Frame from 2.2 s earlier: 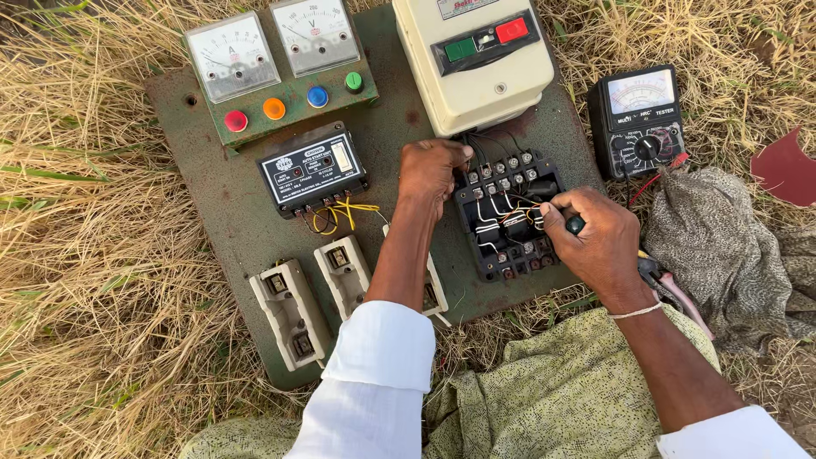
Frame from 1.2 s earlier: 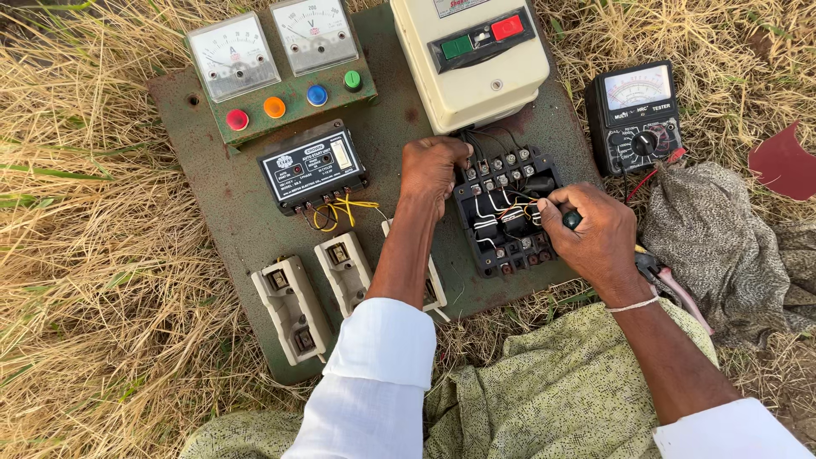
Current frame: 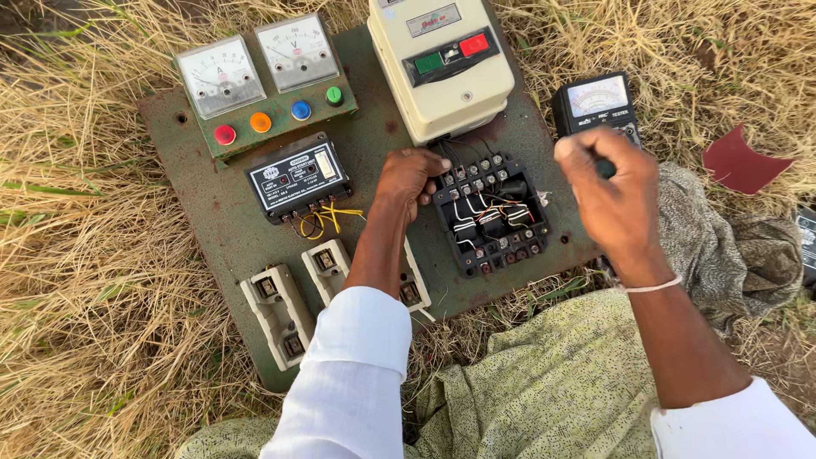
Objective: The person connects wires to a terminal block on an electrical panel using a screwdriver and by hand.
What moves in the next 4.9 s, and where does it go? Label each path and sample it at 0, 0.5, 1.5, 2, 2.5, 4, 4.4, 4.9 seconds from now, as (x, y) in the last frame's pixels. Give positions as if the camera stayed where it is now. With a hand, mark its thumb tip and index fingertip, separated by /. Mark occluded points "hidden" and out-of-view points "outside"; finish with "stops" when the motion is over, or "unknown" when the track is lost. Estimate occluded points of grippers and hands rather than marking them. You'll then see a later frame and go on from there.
green-handled screwdriver with yellow shaft: (603, 167) (515, 132) (485, 128) (464, 148) (464, 142) (476, 142) (465, 147) (471, 132)
right hand: (563, 145)/(567, 160) (575, 59)/(551, 95) (496, 57)/(495, 113) (473, 72)/(476, 122) (449, 156)/(443, 109) (472, 128)/(487, 108) (457, 164)/(449, 123) (454, 127)/(460, 85)

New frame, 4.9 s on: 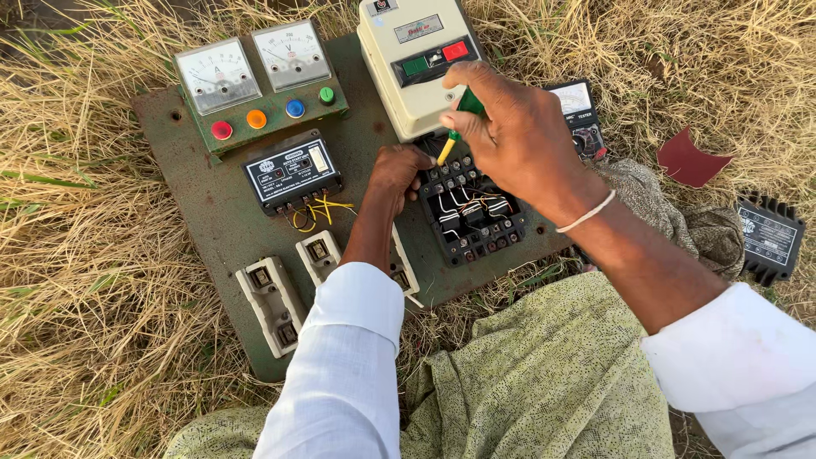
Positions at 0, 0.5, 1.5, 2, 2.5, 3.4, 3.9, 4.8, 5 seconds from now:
green-handled screwdriver with yellow shaft: (460, 122) (464, 123) (450, 129) (446, 128) (447, 135) hidden hidden (448, 111) (455, 113)
left hand: (432, 160)/(427, 164) (419, 161)/(426, 150) (440, 167)/(434, 157) (439, 167)/(431, 157) (439, 172)/(438, 150) (451, 184)/(440, 164) (436, 183)/(441, 172) (437, 170)/(438, 157) (437, 167)/(439, 156)
right hand: (445, 119)/(451, 81) (452, 119)/(466, 85) (438, 133)/(429, 93) (423, 123)/(431, 109) (426, 95)/(462, 136) (442, 62)/(436, 112) (416, 121)/(451, 143) (441, 55)/(448, 105) (449, 56)/(454, 103)

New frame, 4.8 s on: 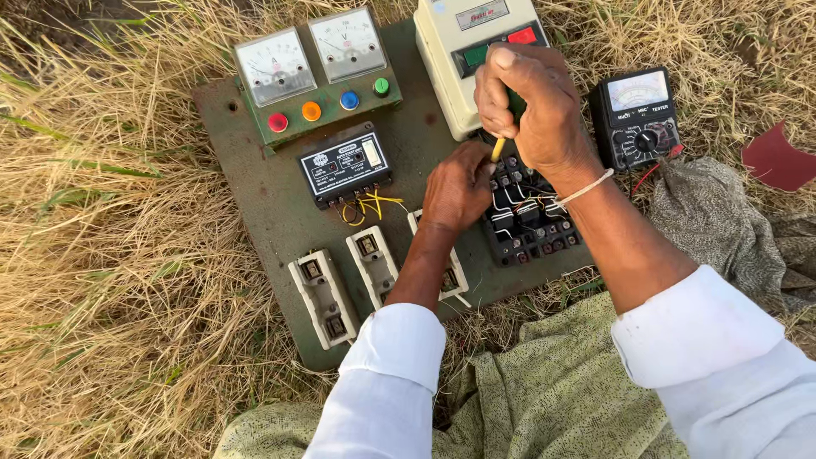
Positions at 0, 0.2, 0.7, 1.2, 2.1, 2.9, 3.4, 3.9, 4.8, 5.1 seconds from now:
green-handled screwdriver with yellow shaft: (510, 117) (518, 119) (526, 120) (511, 146) hidden hidden (655, 128) hidden hidden hidden
left hand: (488, 169)/(490, 154) (488, 166)/(492, 154) (493, 165)/(492, 152) (496, 168)/(496, 151) (498, 180)/(484, 163) (503, 187)/(494, 162) (470, 160)/(469, 149) (478, 150)/(473, 147) (481, 145)/(482, 151) (479, 141)/(474, 153)
right hand: (507, 55)/(510, 109) (516, 56)/(516, 106) (530, 62)/(529, 108) (500, 83)/(520, 129) (500, 80)/(487, 126) (530, 81)/(509, 131) (683, 26)/(662, 85) (494, 151)/(507, 148) (499, 148)/(499, 147) (496, 143)/(494, 140)

